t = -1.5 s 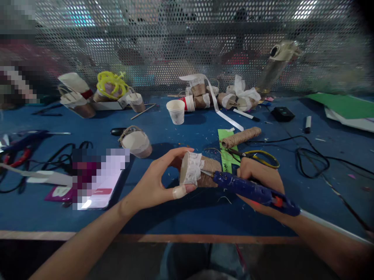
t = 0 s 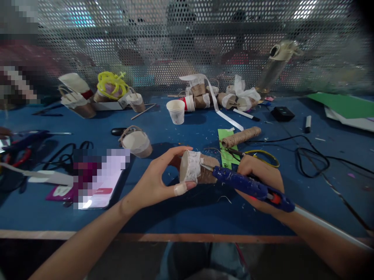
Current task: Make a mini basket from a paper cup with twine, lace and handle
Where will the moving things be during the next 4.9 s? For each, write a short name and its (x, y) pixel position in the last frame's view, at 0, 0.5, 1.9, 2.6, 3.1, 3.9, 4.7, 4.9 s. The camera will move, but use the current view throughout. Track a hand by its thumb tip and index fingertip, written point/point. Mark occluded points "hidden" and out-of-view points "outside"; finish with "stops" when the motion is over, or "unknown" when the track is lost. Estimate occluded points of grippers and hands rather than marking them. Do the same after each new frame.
left hand: (193, 184)/(191, 151) (193, 185)/(191, 151) (189, 180)/(190, 148) stops
right hand: (232, 184)/(244, 188) (234, 181)/(246, 188) (237, 171)/(245, 187) stops

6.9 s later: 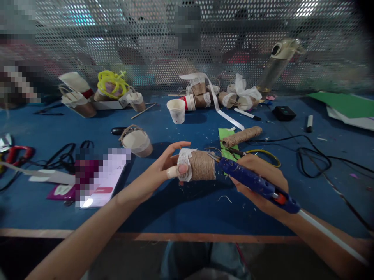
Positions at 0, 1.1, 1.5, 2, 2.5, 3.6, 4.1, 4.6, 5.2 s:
twine-wrapped paper cup with lace trim: (197, 166) (198, 173) (193, 168) (196, 170) (196, 171) (195, 172) (196, 172) (197, 175) (199, 181)
blue hot glue gun: (258, 184) (244, 177) (244, 196) (244, 196) (245, 197) (247, 199) (245, 199) (244, 202) (246, 205)
left hand: (188, 165)/(191, 148) (191, 168)/(193, 166) (186, 169)/(184, 155) (187, 171)/(186, 158) (188, 169)/(185, 157) (187, 169)/(184, 158) (187, 172)/(186, 160) (187, 172)/(186, 160) (191, 174)/(189, 165)
right hand: (235, 179)/(236, 178) (224, 178)/(226, 174) (229, 186)/(237, 193) (230, 180)/(242, 193) (232, 178)/(244, 193) (233, 182)/(239, 191) (232, 182)/(240, 193) (230, 185)/(236, 194) (230, 187)/(239, 196)

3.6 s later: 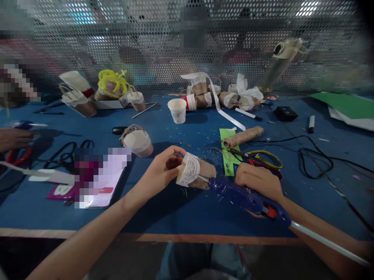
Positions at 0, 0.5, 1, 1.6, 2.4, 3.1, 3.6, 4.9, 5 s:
twine-wrapped paper cup with lace trim: (196, 172) (197, 173) (198, 175) (200, 182) (200, 182) (199, 181) (205, 181) (195, 177) (195, 178)
blue hot glue gun: (249, 200) (248, 201) (246, 203) (248, 206) (249, 204) (250, 201) (244, 176) (248, 187) (247, 186)
left hand: (189, 169)/(186, 158) (188, 172)/(187, 160) (188, 172)/(188, 161) (192, 174)/(191, 165) (193, 179)/(193, 169) (190, 181)/(193, 169) (199, 185)/(198, 168) (186, 161)/(186, 170) (187, 163)/(187, 171)
right hand: (235, 183)/(241, 192) (234, 183)/(242, 194) (232, 186)/(238, 195) (232, 188)/(241, 197) (233, 186)/(242, 195) (234, 183)/(243, 194) (218, 198)/(230, 181) (236, 182)/(245, 186) (236, 181)/(246, 185)

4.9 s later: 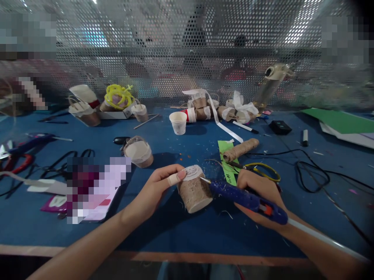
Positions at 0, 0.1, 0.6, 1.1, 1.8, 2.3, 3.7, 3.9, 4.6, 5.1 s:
twine-wrapped paper cup with lace trim: (195, 190) (195, 191) (194, 193) (193, 191) (193, 193) (194, 194) (193, 195) (194, 195) (196, 194) (203, 193)
blue hot glue gun: (248, 201) (247, 200) (248, 202) (250, 203) (249, 204) (251, 206) (247, 207) (248, 204) (250, 201) (247, 185)
left hand: (186, 173)/(186, 182) (187, 175)/(187, 183) (188, 177)/(189, 185) (187, 175)/(187, 184) (187, 174)/(187, 184) (187, 176)/(188, 185) (186, 176)/(189, 184) (186, 176)/(188, 184) (191, 176)/(191, 185) (198, 194)/(206, 179)
right hand: (236, 195)/(245, 199) (236, 194)/(245, 199) (238, 195)/(249, 200) (235, 196)/(244, 200) (237, 198)/(245, 201) (237, 198)/(245, 201) (236, 195)/(245, 202) (235, 196)/(245, 201) (235, 196)/(244, 200) (230, 184)/(239, 191)

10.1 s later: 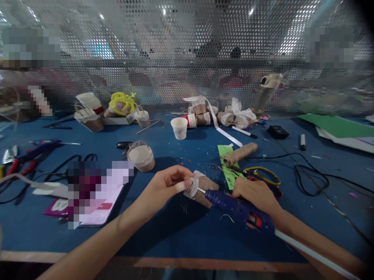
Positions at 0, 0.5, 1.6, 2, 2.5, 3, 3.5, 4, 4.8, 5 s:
blue hot glue gun: (240, 211) (239, 206) (238, 209) (236, 197) (240, 202) (242, 202) (241, 202) (243, 206) stops
right hand: (230, 193)/(236, 202) (231, 193)/(236, 201) (230, 194)/(235, 201) (232, 191)/(237, 196) (234, 193)/(241, 199) (236, 196)/(243, 200) (235, 196)/(239, 199) (233, 195)/(241, 201) stops

